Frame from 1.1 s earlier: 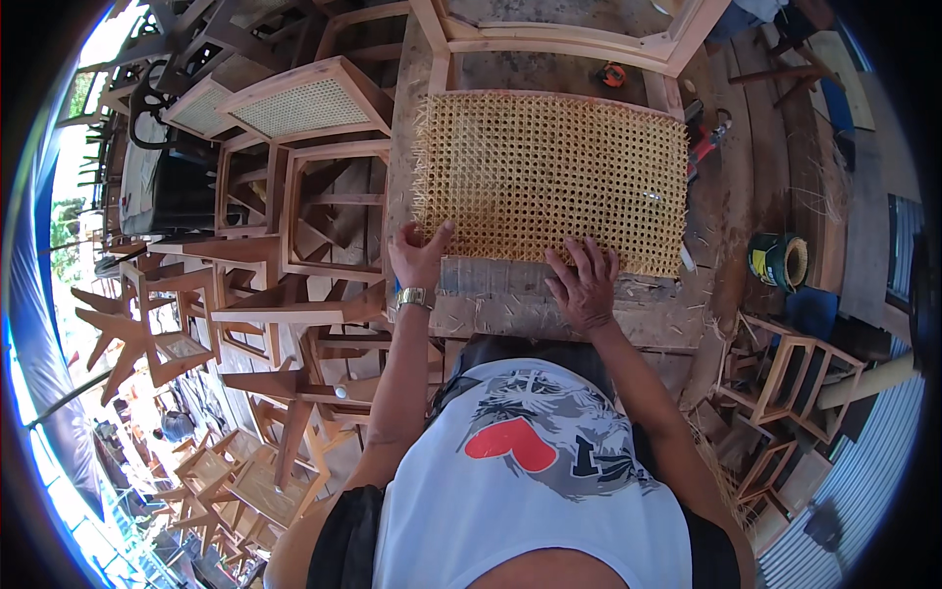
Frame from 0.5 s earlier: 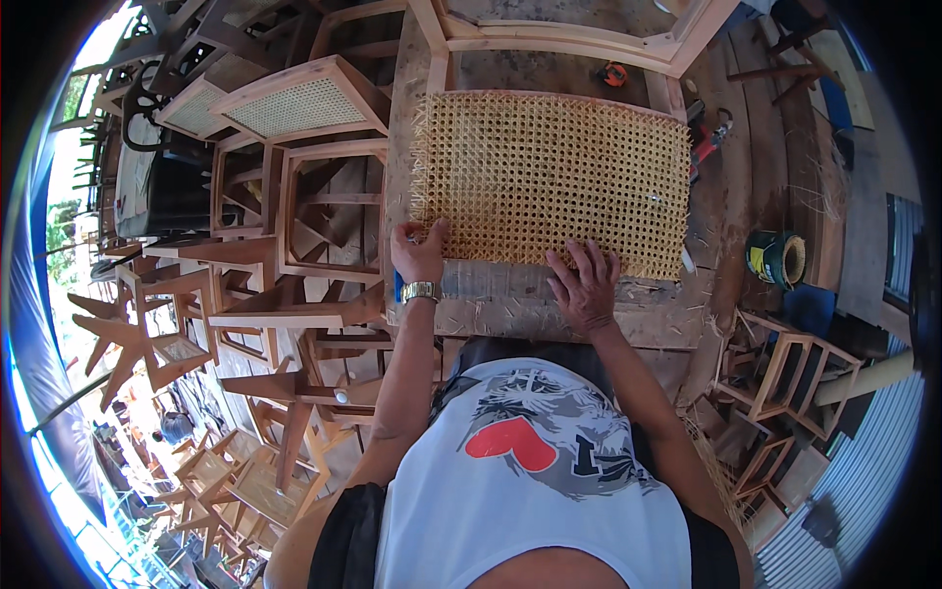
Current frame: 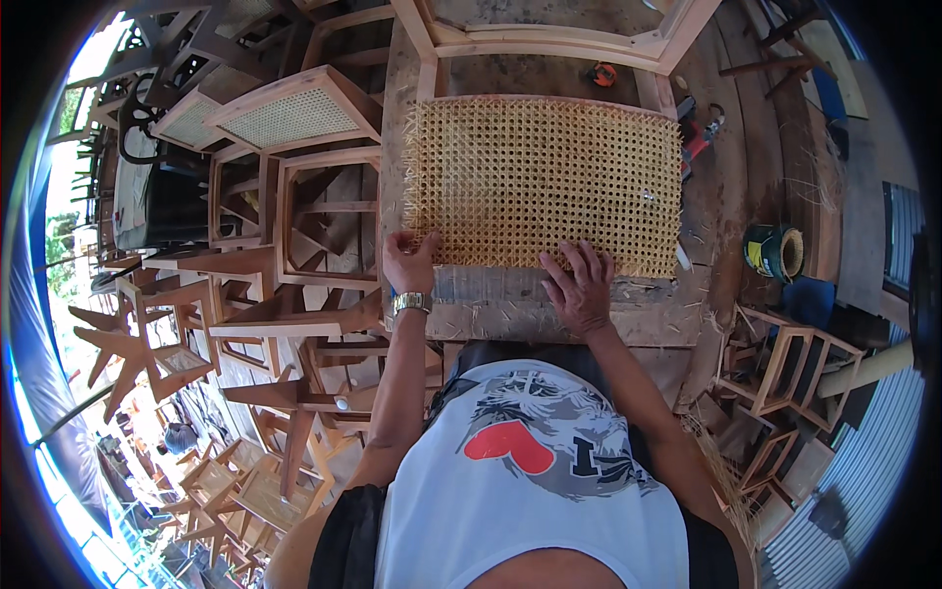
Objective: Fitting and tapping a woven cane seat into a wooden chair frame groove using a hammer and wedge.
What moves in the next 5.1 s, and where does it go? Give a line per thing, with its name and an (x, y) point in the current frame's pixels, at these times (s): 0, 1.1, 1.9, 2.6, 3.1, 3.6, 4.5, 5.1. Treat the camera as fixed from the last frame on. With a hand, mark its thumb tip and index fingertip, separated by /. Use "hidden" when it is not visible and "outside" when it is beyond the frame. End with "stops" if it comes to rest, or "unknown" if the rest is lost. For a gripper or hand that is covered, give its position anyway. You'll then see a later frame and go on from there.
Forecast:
left hand: (434, 232)/(409, 236) (484, 262)/(475, 253) (517, 272)/(523, 257) (523, 275)/(551, 257) (521, 278)/(551, 258) (526, 278)/(554, 258) (525, 292)/(538, 271) (518, 312)/(540, 287)
right hand: (549, 281)/(544, 255) (548, 281)/(545, 254) (546, 282)/(545, 253) (652, 244)/(673, 242) (651, 244)/(672, 245) (580, 291)/(593, 261) (542, 272)/(551, 231) (507, 193)/(521, 145)

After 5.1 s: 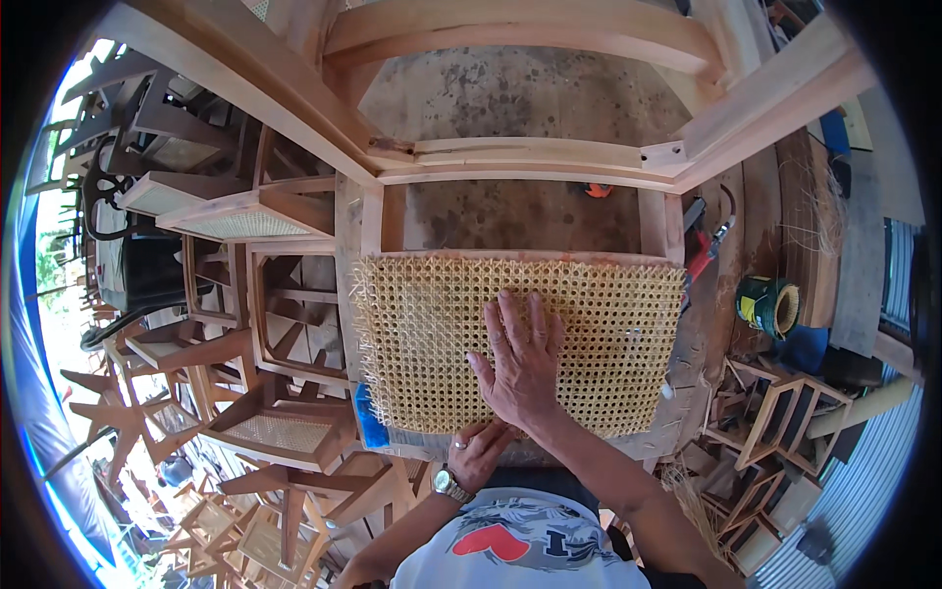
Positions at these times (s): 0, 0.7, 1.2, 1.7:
red pneumatic staple gun: (701, 256) (701, 256) (701, 256) (680, 252)
left hand: (490, 449)/(511, 432) (491, 430)/(512, 422) (490, 426)/(512, 412) (481, 424)/(502, 416)
right hand: (476, 356)/(491, 304) (664, 381)/(693, 358) (703, 264)/(702, 247) (677, 253)/(671, 242)

